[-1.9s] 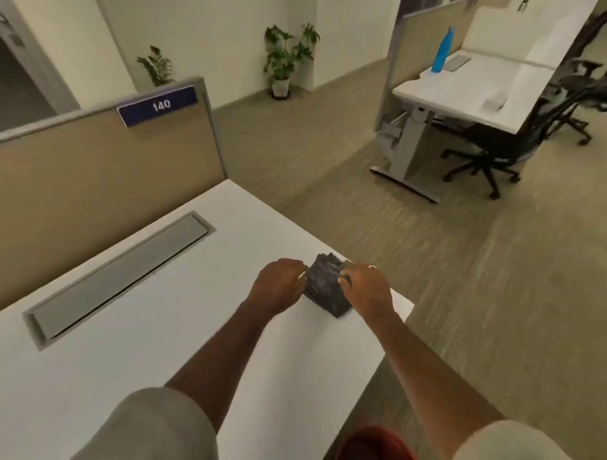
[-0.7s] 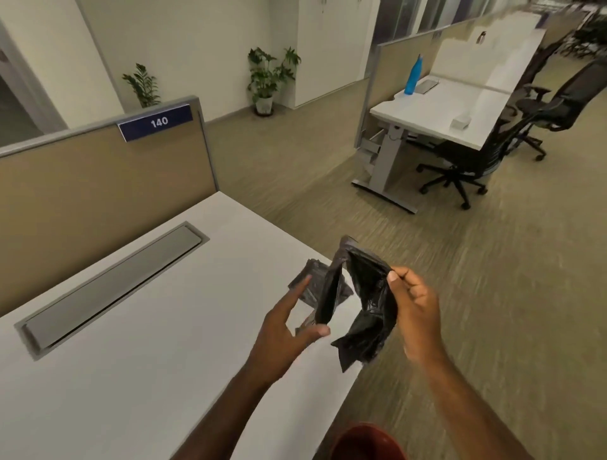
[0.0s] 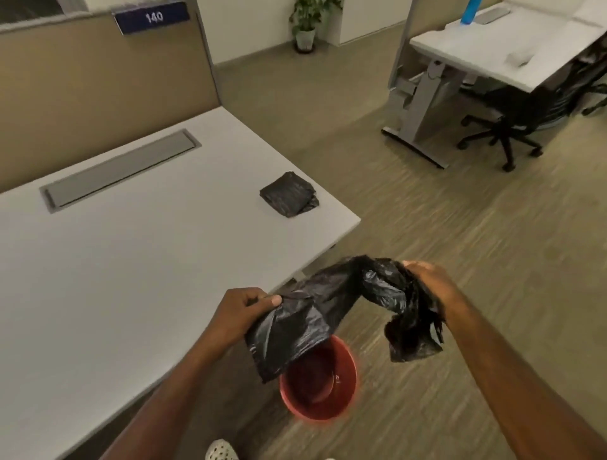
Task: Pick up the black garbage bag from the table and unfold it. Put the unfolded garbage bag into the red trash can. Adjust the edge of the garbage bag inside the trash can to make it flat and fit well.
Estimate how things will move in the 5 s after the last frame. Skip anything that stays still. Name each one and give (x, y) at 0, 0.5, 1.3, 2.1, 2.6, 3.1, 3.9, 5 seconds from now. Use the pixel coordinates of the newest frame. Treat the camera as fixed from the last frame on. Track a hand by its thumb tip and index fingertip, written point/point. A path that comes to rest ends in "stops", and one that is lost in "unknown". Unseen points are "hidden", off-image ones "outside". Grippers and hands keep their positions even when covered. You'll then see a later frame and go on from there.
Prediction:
black garbage bag: (346, 289) (307, 351) (318, 349) (300, 407) (305, 398) (307, 369) (321, 358) (315, 374)
left hand: (281, 297)/(266, 317) (311, 312)/(303, 334) (292, 386)/(287, 350) (309, 372)/(306, 380) (307, 383)/(314, 357) (300, 354)/(289, 337) (304, 327)/(303, 330) (281, 360)/(280, 361)
right hand: (404, 265)/(399, 269) (326, 341)/(316, 339) (342, 329)/(342, 322) (308, 385)/(307, 380) (314, 370)/(313, 378) (322, 348)/(321, 349) (355, 344)/(356, 352) (330, 405)/(327, 393)

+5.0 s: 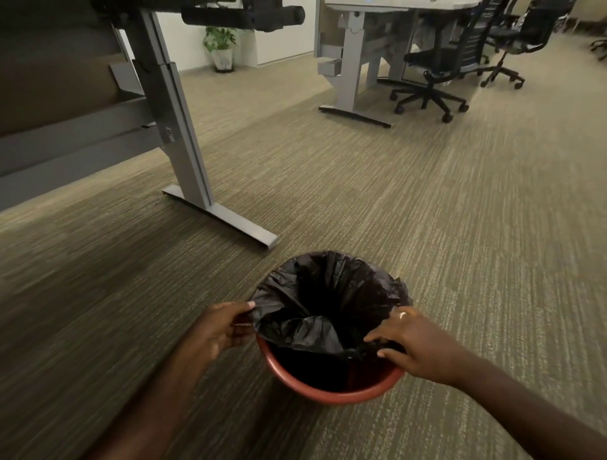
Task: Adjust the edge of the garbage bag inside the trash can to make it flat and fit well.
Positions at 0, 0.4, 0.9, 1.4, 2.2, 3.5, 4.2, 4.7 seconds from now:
black garbage bag: (327, 308) (327, 317) (331, 325) (328, 329) (329, 320) (328, 325) (301, 251) (285, 232)
red trash can: (330, 337) (330, 337) (330, 337) (330, 337) (330, 337) (330, 337) (299, 265) (287, 243)
left hand: (255, 308)/(255, 312) (241, 327)/(257, 327) (258, 343)/(271, 336) (254, 353)/(267, 353) (333, 368)/(321, 349) (255, 299)/(250, 305) (245, 251)/(238, 256) (236, 232)/(226, 235)
right hand: (375, 350)/(360, 334) (396, 362)/(396, 361) (406, 387)/(407, 388) (405, 393)/(387, 379) (319, 342)/(317, 344) (408, 327)/(413, 316) (356, 253)/(358, 251) (332, 231)/(336, 232)

